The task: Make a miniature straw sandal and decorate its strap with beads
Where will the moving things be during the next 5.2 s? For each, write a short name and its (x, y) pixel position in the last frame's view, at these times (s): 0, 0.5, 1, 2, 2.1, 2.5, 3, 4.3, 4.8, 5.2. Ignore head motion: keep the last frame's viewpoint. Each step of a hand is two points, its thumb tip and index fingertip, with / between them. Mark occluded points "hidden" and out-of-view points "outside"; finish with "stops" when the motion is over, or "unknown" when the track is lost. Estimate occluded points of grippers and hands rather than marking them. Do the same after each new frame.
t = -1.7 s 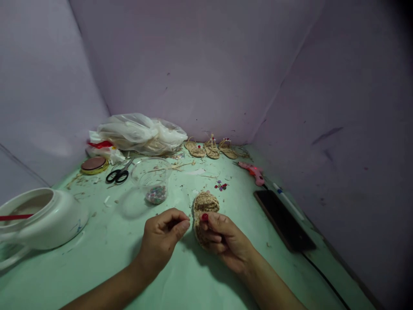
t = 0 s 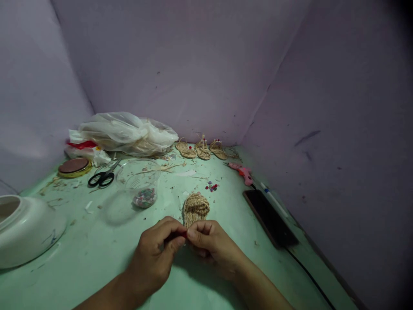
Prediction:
pink hot glue gun: (244, 172) (241, 171) (254, 152) (245, 207) (243, 208) (241, 209) (240, 209) (241, 210) (248, 204) (242, 175)
red bead: (186, 233) (176, 220) (172, 214) (172, 209) stops
left hand: (181, 235)/(187, 239) (180, 221)/(178, 222) (175, 213)/(173, 217) stops
right hand: (187, 231)/(190, 242) (246, 172)/(248, 173) (243, 165)/(242, 165) (249, 224)/(240, 221) (246, 226)/(238, 219) (244, 227)/(238, 217) (244, 226)/(238, 217) (244, 227)/(238, 215) (249, 217)/(243, 220) (239, 181)/(244, 180)

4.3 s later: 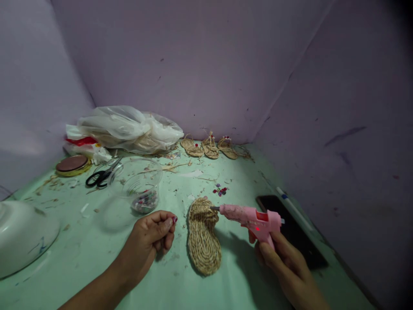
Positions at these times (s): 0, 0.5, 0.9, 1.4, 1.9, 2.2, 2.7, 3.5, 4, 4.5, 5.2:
woven straw sandal: (203, 235) (203, 235) (203, 235) (203, 235) (202, 258) (200, 254) (198, 248) (198, 253) (198, 252) (198, 253) (205, 258)
pink hot glue gun: (255, 220) (263, 213) (255, 177) (243, 179) stops
red bead: (175, 220) (175, 219) (174, 220) (175, 219) (177, 244) (177, 218) (191, 220) (191, 230) (194, 230) stops
left hand: (177, 219)/(175, 223) (176, 219)/(174, 224) (178, 220)/(175, 224) (178, 219)/(176, 224) (182, 241)/(178, 249) (182, 224)/(180, 223) (196, 224)/(195, 223) (187, 228)/(198, 230) (187, 227)/(199, 230) (191, 230)/(202, 232) (193, 253)/(197, 235)
right hand: (260, 244)/(251, 227) (268, 233)/(259, 235) (253, 185)/(259, 184) (229, 211)/(231, 196) (215, 233)/(216, 211) (213, 247)/(217, 247) (209, 233)/(203, 220) (204, 233)/(202, 231) (204, 234)/(202, 231) (204, 233)/(201, 231) (212, 234)/(206, 233)

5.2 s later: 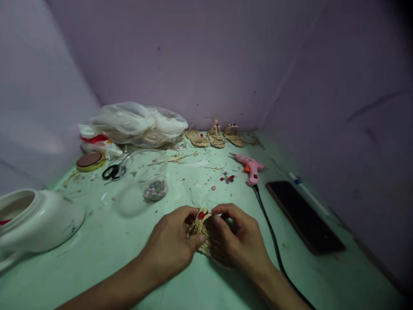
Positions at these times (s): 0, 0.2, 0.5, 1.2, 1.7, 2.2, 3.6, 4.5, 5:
woven straw sandal: (212, 239) (214, 239) (214, 239) (216, 239) (214, 239) (214, 240) (196, 244) (198, 245) (197, 240)
left hand: (199, 234)/(203, 218) (201, 238)/(202, 216) (202, 242)/(201, 218) (201, 242)/(200, 223) (199, 243)/(199, 228) (196, 245)/(196, 232) (190, 211)/(189, 207) (180, 210)/(182, 203) (111, 182)/(107, 185)
right hand: (218, 217)/(212, 216) (219, 215)/(215, 213) (215, 218)/(211, 216) (209, 211)/(206, 207) (202, 216)/(199, 209) (201, 217)/(196, 210) (204, 207)/(205, 199) (206, 201)/(209, 192) (267, 175)/(267, 177)

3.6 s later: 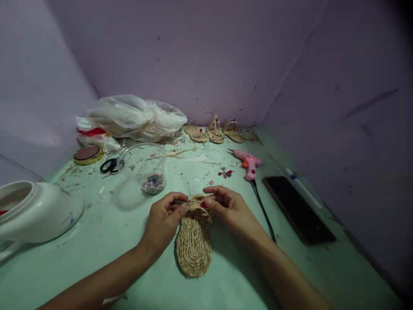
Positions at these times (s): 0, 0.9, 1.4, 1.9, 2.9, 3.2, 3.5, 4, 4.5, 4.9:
red bead: hidden hidden hidden hidden hidden hidden (225, 175) (211, 218) (187, 240) (181, 230)
left hand: (189, 204)/(188, 201) (179, 202)/(182, 196) (110, 175)/(106, 178) (167, 229)/(165, 235) (173, 205)/(165, 228) (173, 205)/(165, 227) (172, 207)/(164, 228) (175, 216)/(179, 217) (185, 242)/(196, 247) (186, 233)/(185, 232)
right hand: (203, 200)/(203, 192) (205, 194)/(208, 186) (265, 169)/(265, 171) (265, 168)/(259, 174) (231, 171)/(227, 171) (231, 173)/(227, 173) (230, 172)/(226, 173) (211, 221)/(210, 221) (185, 242)/(189, 253) (186, 238)/(190, 231)

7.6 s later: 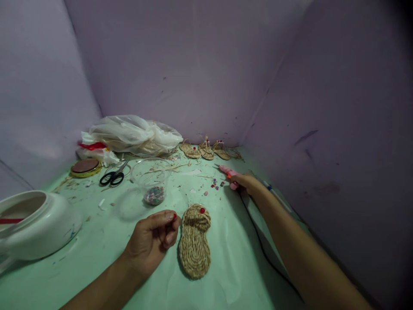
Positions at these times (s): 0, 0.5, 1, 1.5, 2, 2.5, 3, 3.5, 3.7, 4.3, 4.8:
pink hot glue gun: hidden (231, 184) (232, 214) (228, 218) (227, 219) (228, 218) (228, 218) (261, 212) (255, 215) (252, 218) (251, 217)
red bead: (175, 216) (173, 212) (176, 212) (179, 215) (180, 215) (180, 215) (180, 215) (182, 216) (187, 221) stops
left hand: (174, 217)/(173, 224) (174, 213)/(171, 218) (175, 211)/(172, 217) (178, 215)/(178, 218) (180, 215)/(178, 219) (180, 215)/(178, 219) (180, 215)/(178, 219) (186, 216)/(181, 223) (190, 220)/(187, 227) stops

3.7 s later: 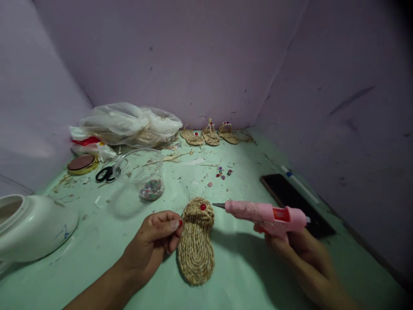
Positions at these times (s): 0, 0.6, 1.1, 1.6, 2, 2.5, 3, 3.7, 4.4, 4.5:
woven straw sandal: (196, 241) (196, 241) (196, 241) (196, 241) (196, 241) (196, 241) (196, 241) (196, 241) (195, 246) (193, 249)
pink hot glue gun: (270, 217) (266, 220) (265, 219) (264, 219) (264, 218) (265, 220) (271, 170) (249, 164) stops
red bead: (181, 223) (181, 225) (182, 225) (182, 224) (181, 225) (182, 225) (182, 225) (179, 209) (174, 208) (178, 212)
left hand: (183, 223)/(181, 229) (184, 224)/(183, 231) (185, 224)/(183, 231) (185, 223)/(183, 230) (185, 224)/(182, 231) (185, 224)/(183, 231) (186, 226)/(184, 231) (182, 209)/(178, 210) (176, 212)/(175, 212) (175, 216)/(178, 216)
right hand: (272, 239)/(265, 227) (268, 239)/(260, 234) (266, 238)/(260, 239) (265, 238)/(257, 234) (266, 238)/(257, 228) (267, 237)/(257, 226) (261, 178)/(259, 181) (218, 221)/(211, 212) (213, 222)/(208, 212) (212, 225)/(206, 214)

